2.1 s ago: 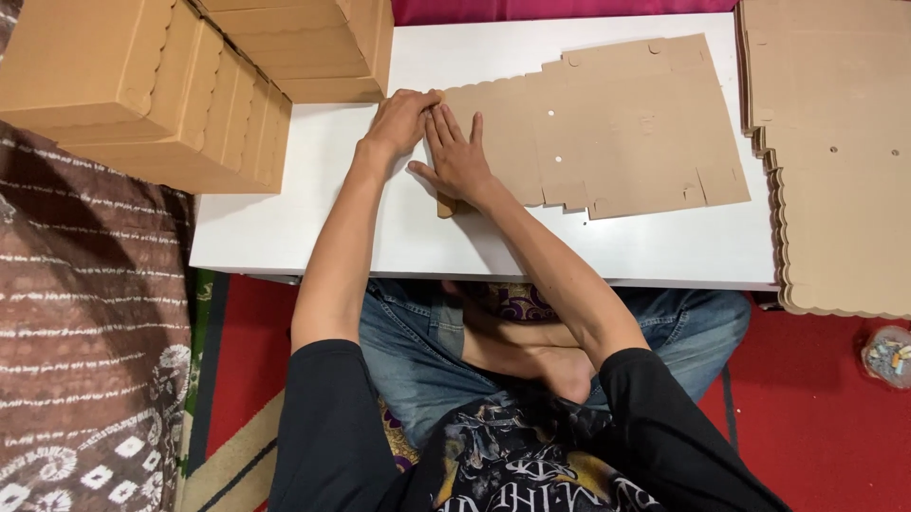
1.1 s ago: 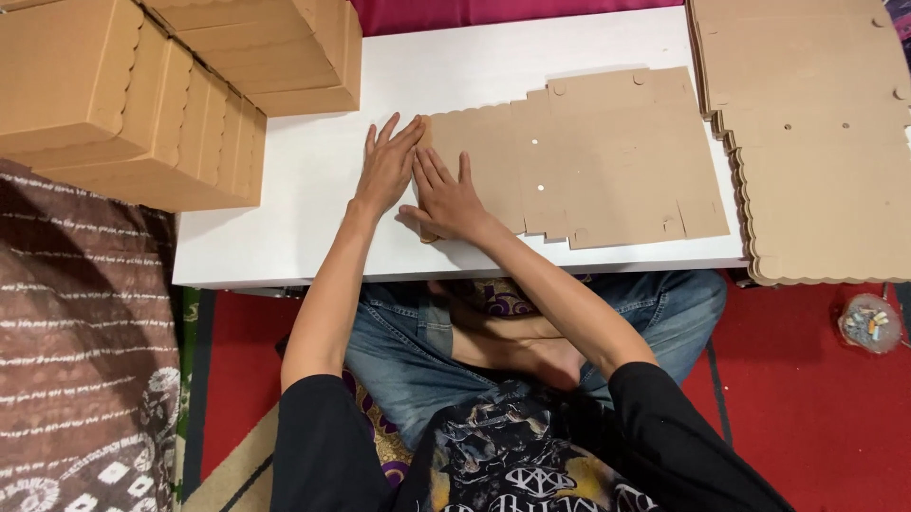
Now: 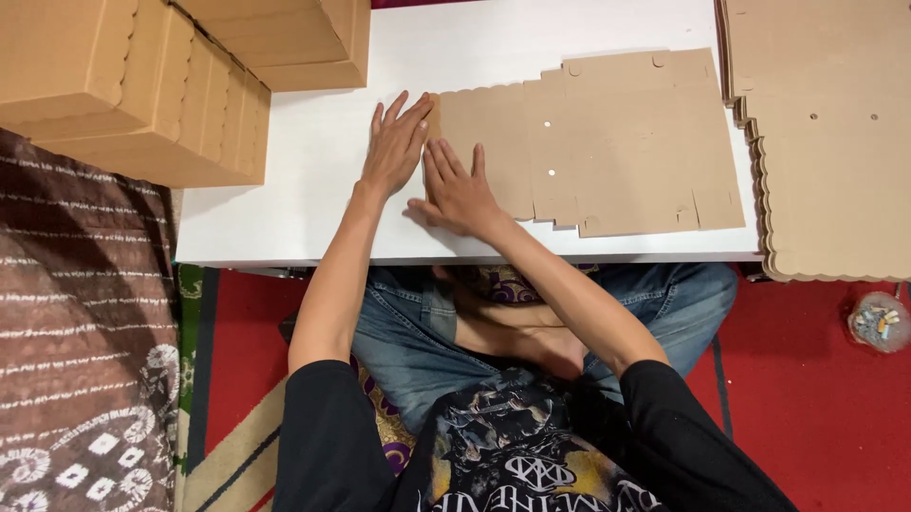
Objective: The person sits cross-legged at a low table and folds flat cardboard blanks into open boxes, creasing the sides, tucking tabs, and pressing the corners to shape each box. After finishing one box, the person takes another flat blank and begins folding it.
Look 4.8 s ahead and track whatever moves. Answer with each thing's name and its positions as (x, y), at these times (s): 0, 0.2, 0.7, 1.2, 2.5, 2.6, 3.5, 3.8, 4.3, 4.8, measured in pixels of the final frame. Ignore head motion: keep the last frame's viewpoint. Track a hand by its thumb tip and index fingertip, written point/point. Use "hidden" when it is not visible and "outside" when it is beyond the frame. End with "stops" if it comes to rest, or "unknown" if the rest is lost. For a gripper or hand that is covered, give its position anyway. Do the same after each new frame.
left hand: (424, 121)/(431, 104) (422, 120)/(428, 102) (423, 114)/(429, 96) (421, 114)/(429, 96) (426, 213)/(447, 189) (428, 204)/(448, 179) (433, 177)/(454, 152) (429, 191)/(450, 169) (429, 124)/(446, 106) (427, 122)/(443, 110)
right hand: (412, 200)/(427, 150) (411, 177)/(426, 124) (421, 232)/(430, 175) (423, 221)/(426, 168) (439, 275)/(436, 218) (439, 275)/(436, 217) (444, 272)/(436, 216) (444, 275)/(435, 219) (441, 259)/(431, 206) (434, 194)/(422, 133)

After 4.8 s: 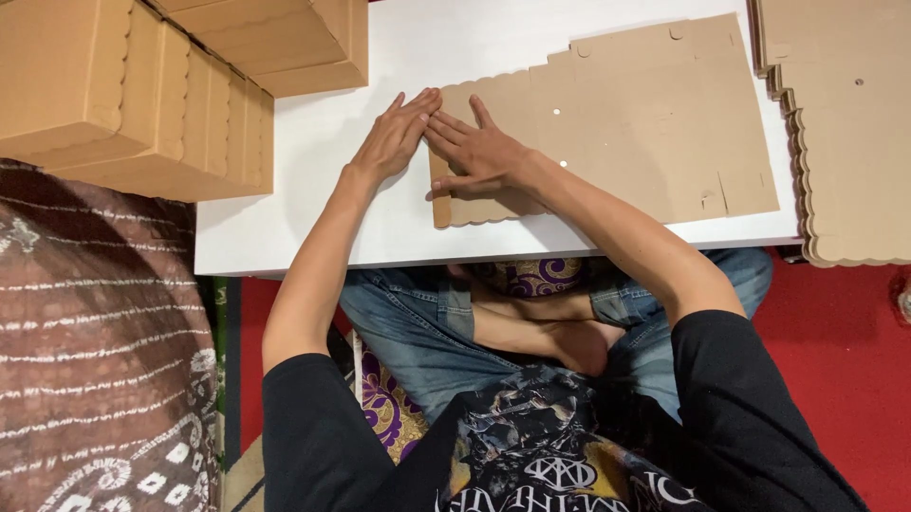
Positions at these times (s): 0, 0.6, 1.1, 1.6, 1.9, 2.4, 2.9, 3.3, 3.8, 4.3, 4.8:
left hand: (423, 115)/(440, 101) (427, 165)/(443, 132) (425, 176)/(446, 147) (420, 115)/(437, 106) (422, 119)/(438, 94) (419, 117)/(436, 98) (427, 153)/(446, 131) (426, 213)/(450, 193) (423, 145)/(444, 126) (415, 117)/(434, 103) (415, 113)/(433, 90)
right hand: (436, 190)/(420, 127) (462, 279)/(435, 220) (465, 280)/(437, 217) (463, 258)/(427, 204) (442, 184)/(422, 125) (456, 260)/(427, 196) (457, 291)/(431, 228) (455, 291)/(431, 228) (456, 290)/(433, 222) (450, 248)/(420, 200) (439, 187)/(422, 126)

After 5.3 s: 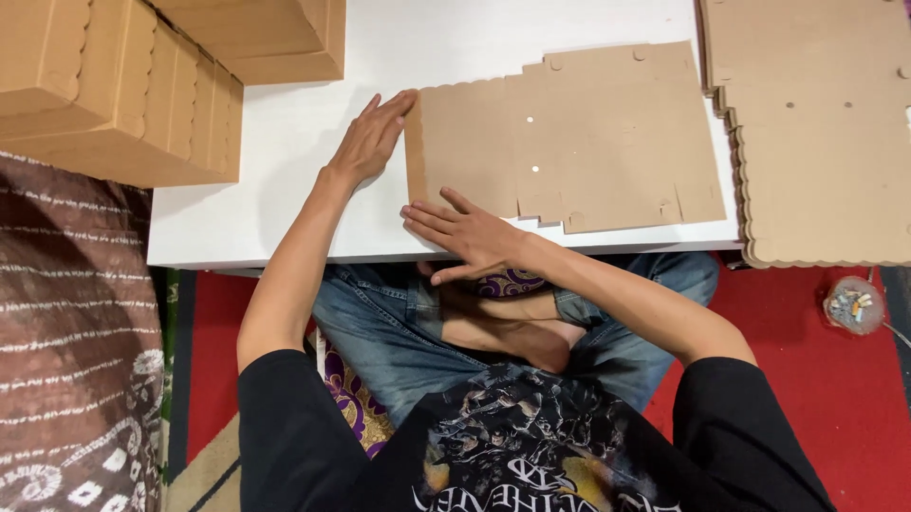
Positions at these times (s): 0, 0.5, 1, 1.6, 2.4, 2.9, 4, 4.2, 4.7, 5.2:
left hand: (401, 116)/(414, 97) (405, 197)/(428, 180) (401, 137)/(422, 123) (396, 114)/(418, 99) (404, 136)/(421, 114) (405, 205)/(426, 191) (396, 134)/(413, 106) (394, 135)/(412, 106) (399, 142)/(420, 117) (401, 205)/(429, 179)
right hand: (435, 282)/(407, 221) (431, 285)/(408, 222) (431, 286)/(407, 222) (418, 190)/(405, 135) (430, 286)/(408, 223) (433, 282)/(410, 223) (414, 190)/(402, 135) (414, 223)/(403, 158) (430, 278)/(410, 220) (431, 278)/(407, 220)

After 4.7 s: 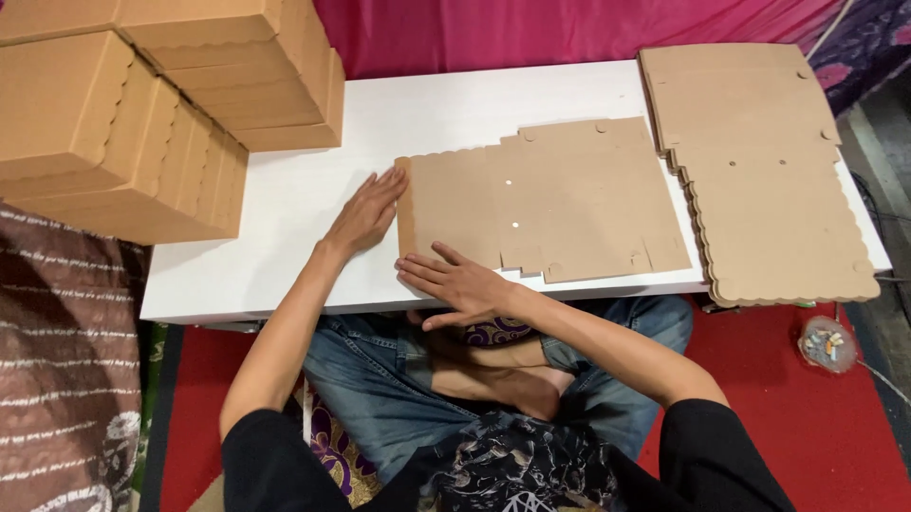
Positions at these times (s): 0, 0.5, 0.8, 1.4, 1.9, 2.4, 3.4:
left hand: (390, 203)/(409, 179) (393, 261)/(419, 235) (389, 213)/(410, 189) (396, 196)/(410, 164) (398, 187)/(407, 163) (399, 183)/(408, 163) (394, 214)/(411, 199)
right hand: (423, 331)/(402, 275) (424, 331)/(399, 275) (422, 332)/(401, 274) (417, 293)/(405, 241) (407, 241)/(400, 193) (417, 317)/(401, 259) (424, 327)/(406, 268)

